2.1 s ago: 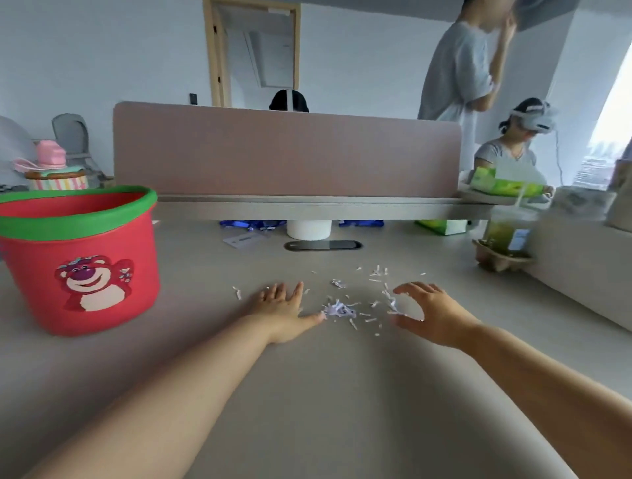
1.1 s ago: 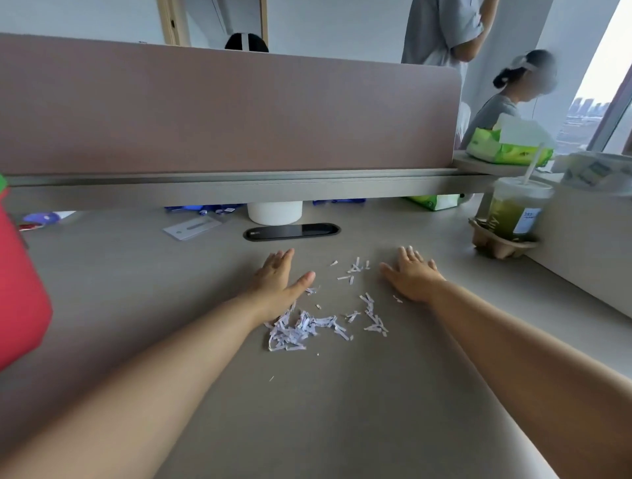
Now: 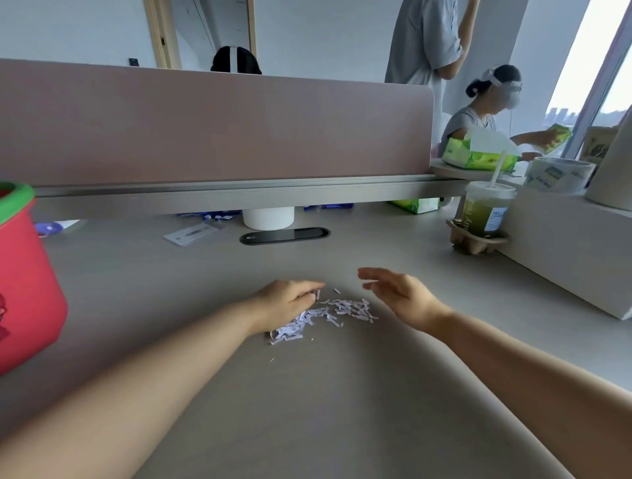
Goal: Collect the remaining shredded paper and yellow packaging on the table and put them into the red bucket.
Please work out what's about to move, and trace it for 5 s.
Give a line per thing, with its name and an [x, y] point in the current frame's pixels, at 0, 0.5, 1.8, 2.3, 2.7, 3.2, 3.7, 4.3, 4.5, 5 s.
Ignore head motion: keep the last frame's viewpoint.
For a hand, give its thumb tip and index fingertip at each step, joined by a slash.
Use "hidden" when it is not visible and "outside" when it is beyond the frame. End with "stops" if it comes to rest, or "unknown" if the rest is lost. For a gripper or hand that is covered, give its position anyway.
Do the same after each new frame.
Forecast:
white shredded paper: [318, 315] [315, 313] [291, 322] [127, 228] outside outside [107, 271] [276, 331] [276, 331] [292, 337]
left hand: [313, 293]/[322, 279] [302, 318]/[311, 295] [285, 304]/[265, 323] [102, 189]/[63, 231] outside outside outside [131, 276]/[143, 266] [255, 349]/[246, 293] [289, 357]/[287, 311]
right hand: [372, 286]/[358, 271] [337, 323]/[328, 289] [297, 303]/[309, 307] [148, 195]/[176, 215] outside outside outside [196, 241]/[186, 240] [295, 302]/[289, 280] [319, 312]/[304, 290]

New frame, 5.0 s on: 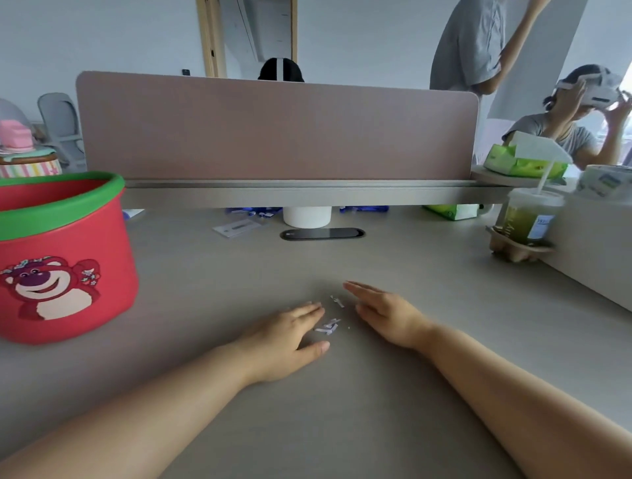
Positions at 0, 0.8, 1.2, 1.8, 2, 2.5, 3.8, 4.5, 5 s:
white shredded paper: [331, 324] [342, 328] [341, 332] [338, 333] [335, 334] [338, 329] [225, 261] outside hidden
left hand: [329, 341]/[327, 300] [319, 331]/[329, 307] [328, 324]/[333, 283] [325, 343]/[331, 303] [341, 351]/[332, 316] [341, 331]/[334, 319] [206, 263]/[203, 270] outside/[5, 189] outside
right hand: [356, 304]/[343, 283] [382, 308]/[362, 304] [364, 326]/[353, 306] [362, 328]/[346, 306] [359, 330]/[335, 300] [345, 334]/[332, 317] [273, 258]/[269, 266] [80, 157]/[67, 162] [40, 172]/[23, 157]

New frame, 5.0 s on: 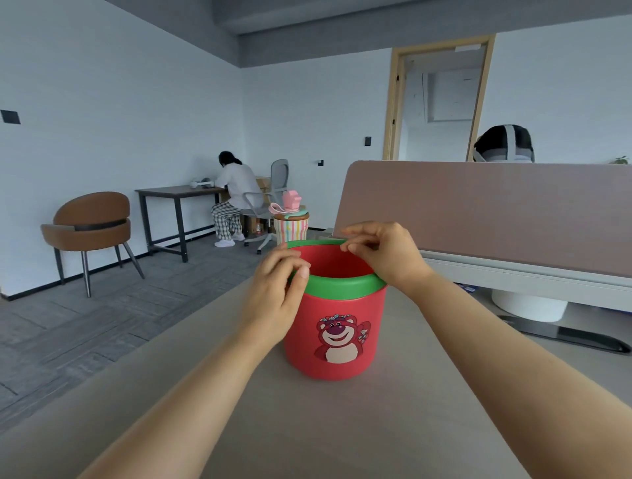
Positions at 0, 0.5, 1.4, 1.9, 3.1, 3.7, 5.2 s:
left hand: [304, 265]/[309, 267] [350, 276]/[354, 259] outside outside outside/[598, 478] [608, 475]/[603, 468] [571, 468]/[582, 463]
right hand: [350, 245]/[342, 233] [410, 256]/[396, 250] outside outside outside outside [606, 472]/[596, 470]

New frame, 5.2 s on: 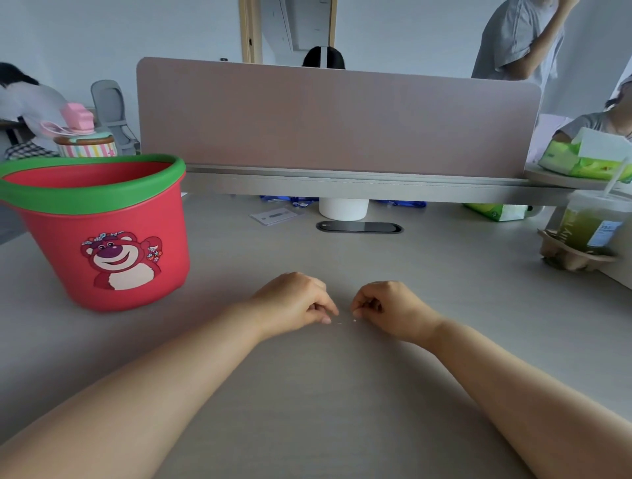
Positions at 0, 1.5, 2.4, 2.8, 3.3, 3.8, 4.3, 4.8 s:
left hand: [333, 314]/[342, 308] [328, 315]/[344, 324] [323, 320]/[351, 325] [313, 318]/[342, 327] [318, 302]/[339, 301] [330, 322]/[335, 319] [341, 314]/[341, 316] [291, 275]/[293, 280]
right hand: [357, 309]/[352, 310] [368, 304]/[364, 305] [360, 312]/[358, 311] [359, 303]/[357, 305] [354, 297]/[351, 301] [355, 289]/[352, 295] [357, 295]/[353, 301] [329, 271]/[327, 278]

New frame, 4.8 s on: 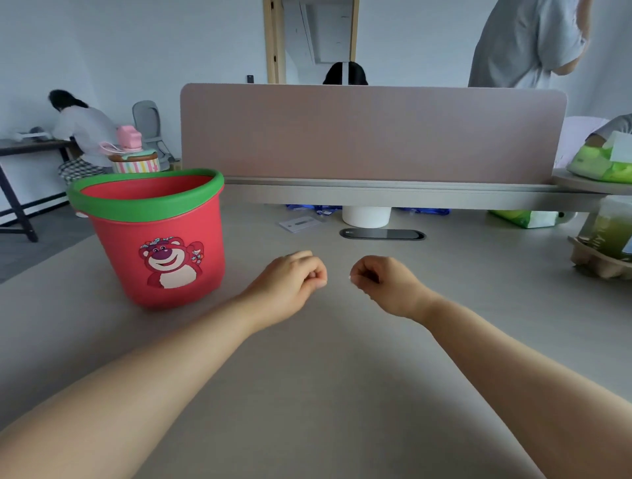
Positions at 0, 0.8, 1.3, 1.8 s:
left hand: [318, 277]/[320, 283] [130, 172]/[146, 170] [143, 172]/[133, 182] [138, 181]/[134, 178]
right hand: [353, 274]/[352, 281] [185, 176]/[168, 176] [154, 178]/[172, 183] [165, 182]/[169, 178]

